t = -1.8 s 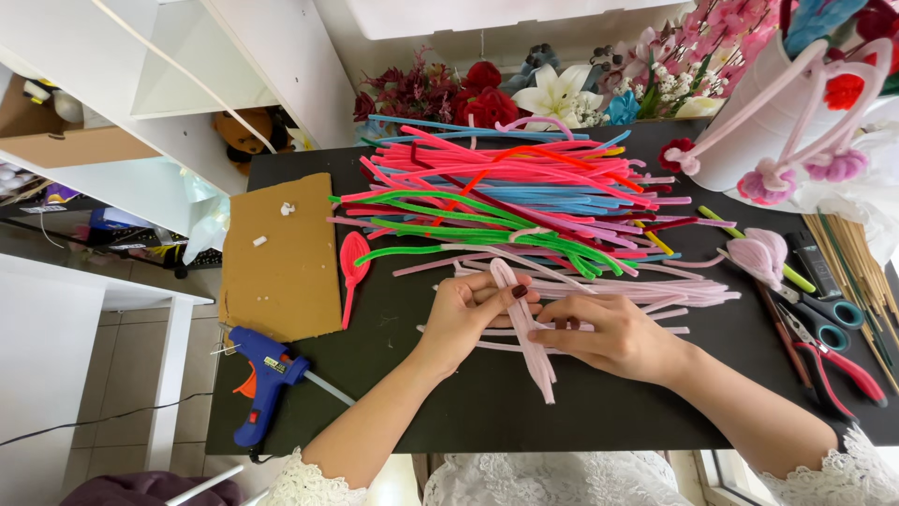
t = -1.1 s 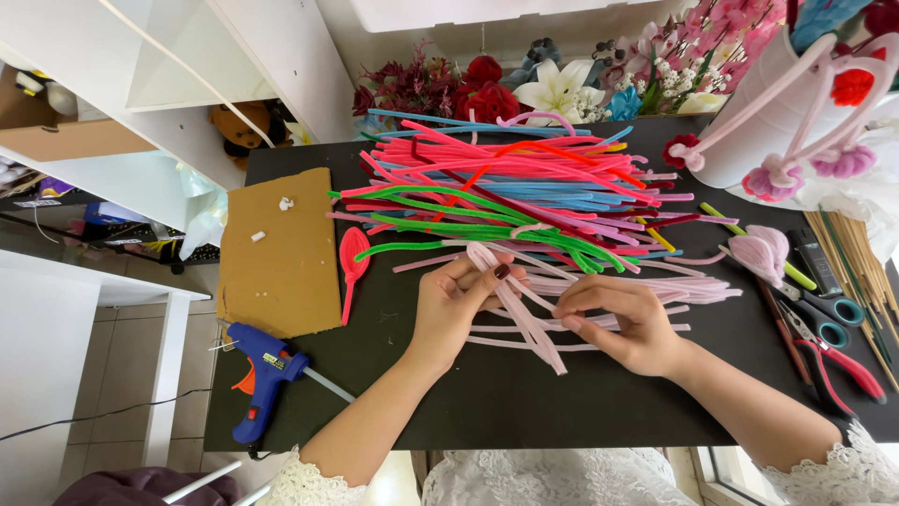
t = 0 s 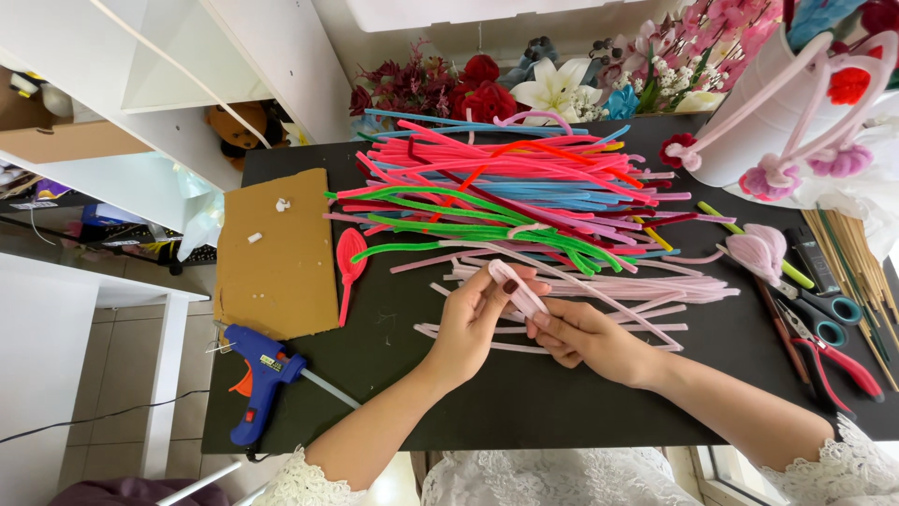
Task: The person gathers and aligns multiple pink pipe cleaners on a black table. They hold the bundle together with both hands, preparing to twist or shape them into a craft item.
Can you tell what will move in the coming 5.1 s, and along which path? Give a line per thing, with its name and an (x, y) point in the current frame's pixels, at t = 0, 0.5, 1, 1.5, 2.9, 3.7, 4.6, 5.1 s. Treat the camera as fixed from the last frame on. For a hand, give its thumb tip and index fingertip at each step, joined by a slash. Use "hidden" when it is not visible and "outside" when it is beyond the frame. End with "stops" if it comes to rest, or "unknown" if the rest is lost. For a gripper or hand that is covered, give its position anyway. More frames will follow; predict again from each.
left hand: (515, 280)/(538, 273) (516, 281)/(536, 269) (531, 289)/(543, 282) (527, 292)/(539, 289) stops
right hand: (541, 314)/(534, 339) (538, 324)/(537, 351) (540, 322)/(539, 351) (538, 324)/(541, 353) stops

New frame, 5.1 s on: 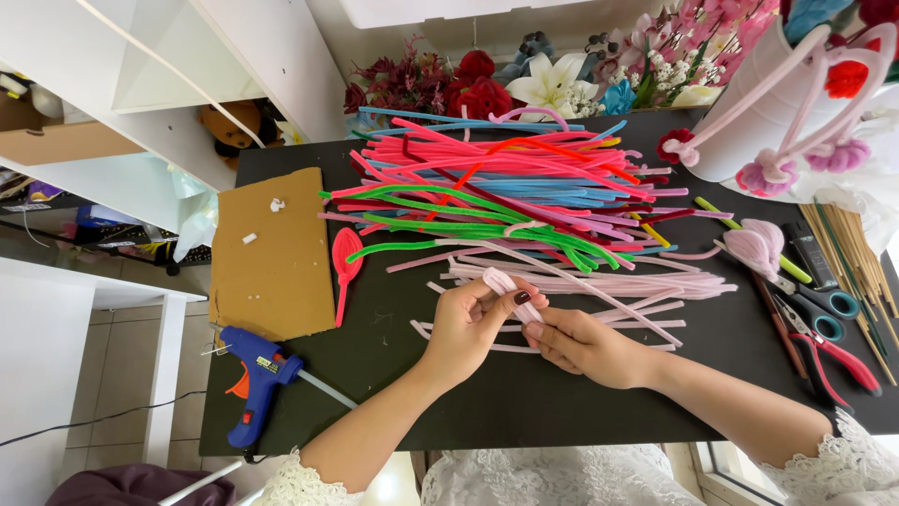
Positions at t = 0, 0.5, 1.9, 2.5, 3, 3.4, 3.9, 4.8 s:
left hand: (524, 292)/(535, 290) (524, 292)/(535, 290) (525, 292)/(537, 289) (525, 294)/(538, 291) (526, 295)/(539, 291) (525, 295)/(538, 292) (522, 292)/(536, 284) (483, 269)/(511, 264)

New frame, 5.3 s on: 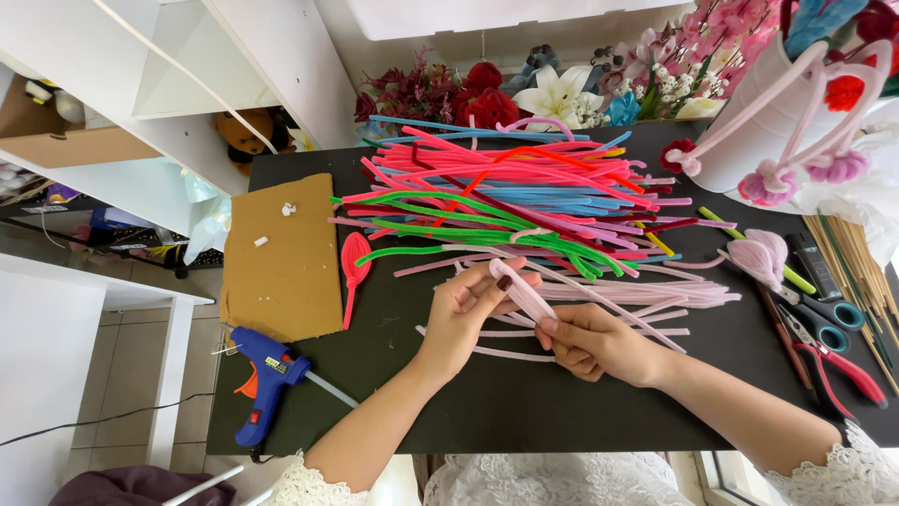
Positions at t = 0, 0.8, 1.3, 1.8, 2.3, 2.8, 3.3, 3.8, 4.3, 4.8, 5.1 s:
left hand: (511, 281)/(527, 259) (505, 278)/(510, 265) (479, 263)/(486, 235) (507, 277)/(511, 263) (498, 282)/(510, 253) (501, 293)/(515, 271) (513, 289)/(512, 256) (500, 274)/(502, 254) (495, 275)/(503, 268) (478, 269)/(492, 256) (501, 272)/(508, 259)
right hand: (548, 321)/(551, 350) (546, 322)/(548, 359) (552, 315)/(547, 352) (550, 316)/(545, 352) (548, 316)/(543, 351) (541, 326)/(533, 356) (547, 314)/(540, 348) (549, 322)/(543, 355) (567, 315)/(566, 350) (560, 313)/(564, 349) (555, 314)/(556, 349)

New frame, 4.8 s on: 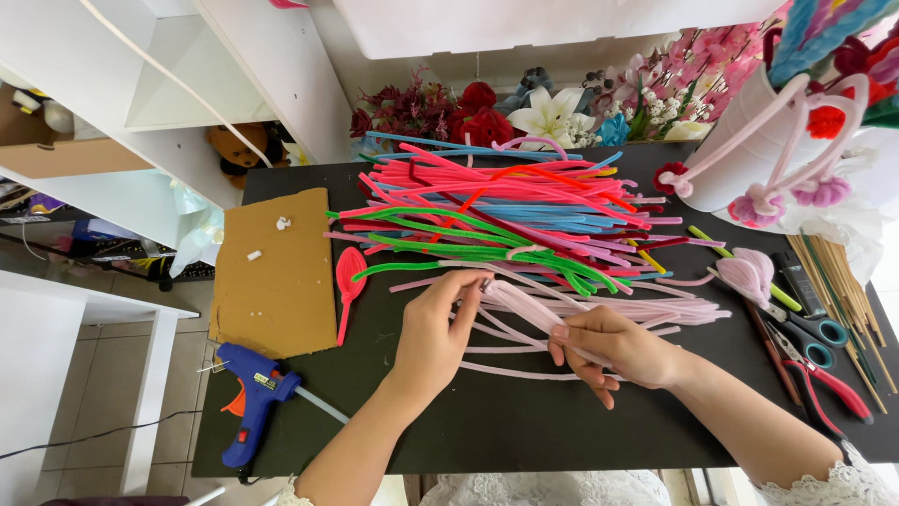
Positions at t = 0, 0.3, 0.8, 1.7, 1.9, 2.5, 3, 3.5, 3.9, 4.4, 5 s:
folded bundle of pale pink pipe cleaners: (545, 320) (544, 322) (559, 342) (563, 342) (557, 355) (535, 336) (545, 326) (566, 323) (575, 319) (585, 330) (587, 327)
left hand: (477, 287)/(491, 274) (500, 290)/(506, 277) (532, 314)/(535, 303) (511, 303)/(520, 293) (516, 300)/(522, 294) (514, 300)/(517, 294) (538, 318)/(543, 311) (508, 306)/(516, 300) (506, 299)/(521, 293) (509, 311)/(530, 318) (515, 311)/(533, 311)
right hand: (557, 331)/(561, 367) (552, 332)/(553, 367) (540, 337)/(533, 313) (552, 323)/(531, 317) (543, 344)/(532, 346) (539, 343)/(533, 371) (551, 324)/(558, 363) (568, 323)/(583, 353) (591, 318)/(604, 350) (604, 330)/(626, 364) (600, 326)/(623, 360)

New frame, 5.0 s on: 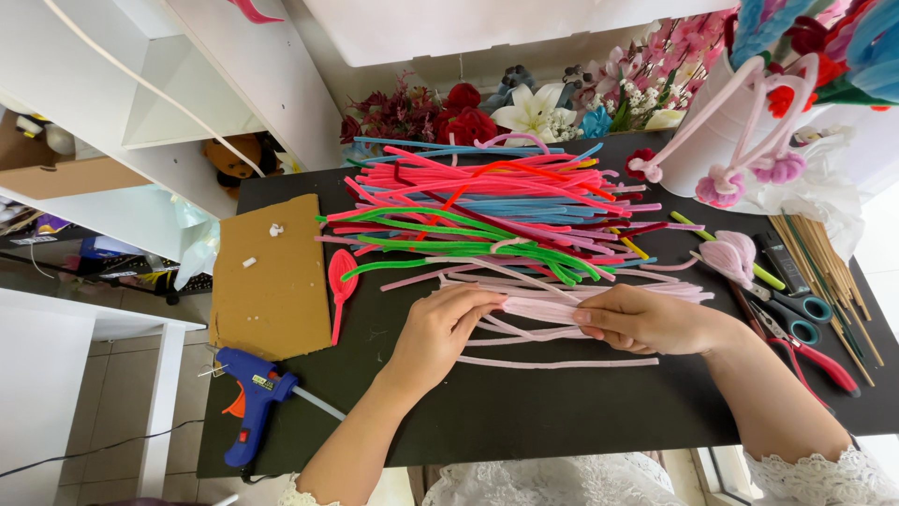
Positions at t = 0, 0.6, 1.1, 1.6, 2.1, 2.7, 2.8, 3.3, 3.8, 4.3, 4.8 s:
folded bundle of pale pink pipe cleaners: (565, 313) (567, 315) (568, 315) (564, 326) (546, 317) (528, 322) (526, 322) (529, 311) (526, 303) (529, 309) (524, 310)
left hand: (494, 301)/(510, 300) (495, 305)/(507, 303) (497, 307)/(509, 295) (502, 320)/(520, 311) (527, 327)/(532, 311) (489, 289)/(491, 293) (484, 292)/(489, 288) (487, 306)/(481, 253) (513, 312)/(511, 295) (517, 330)/(514, 278) (511, 308)/(513, 295)
right hand: (581, 312)/(603, 344) (584, 315)/(606, 347) (586, 313)/(607, 348) (579, 323)/(600, 356) (559, 316)/(568, 345) (539, 327)/(539, 356) (534, 327)/(539, 358) (533, 315)/(530, 346) (548, 301)/(536, 300) (549, 311)/(539, 303) (540, 318)/(531, 300)

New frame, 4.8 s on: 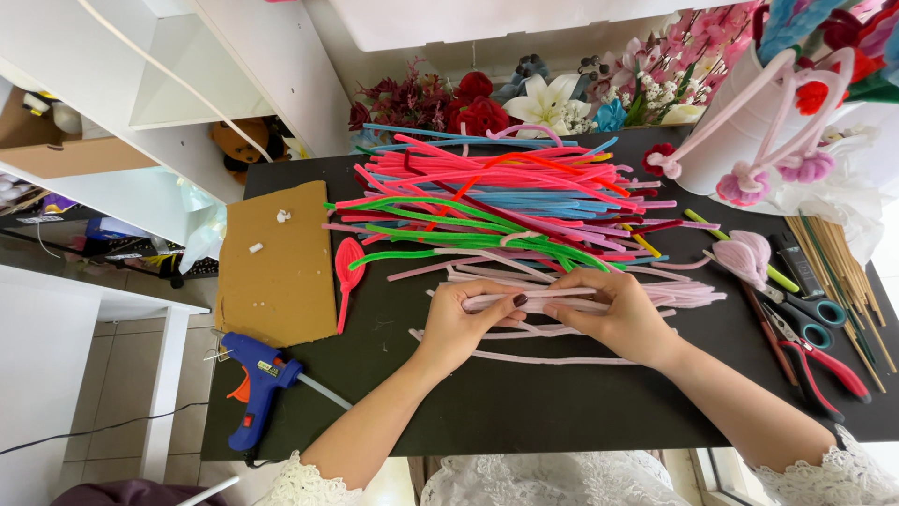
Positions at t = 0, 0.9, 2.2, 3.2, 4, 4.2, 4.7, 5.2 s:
folded bundle of pale pink pipe cleaners: (535, 302) (536, 298) (540, 302) (560, 299) (561, 307) (561, 307) (553, 298) (565, 309)
left hand: (522, 300)/(525, 286) (519, 295)/(527, 295) (504, 308)/(519, 304) (544, 344)/(554, 346) (542, 353)/(549, 357) (541, 349)/(548, 353) (543, 338)/(552, 344) (546, 355)/(554, 358)
right hand: (551, 311)/(542, 292) (545, 309)/(545, 296) (565, 300)/(557, 292) (543, 295)/(530, 295) (566, 269)/(559, 257) (577, 264)/(582, 242) (530, 328)/(521, 303) (569, 283)/(569, 297)

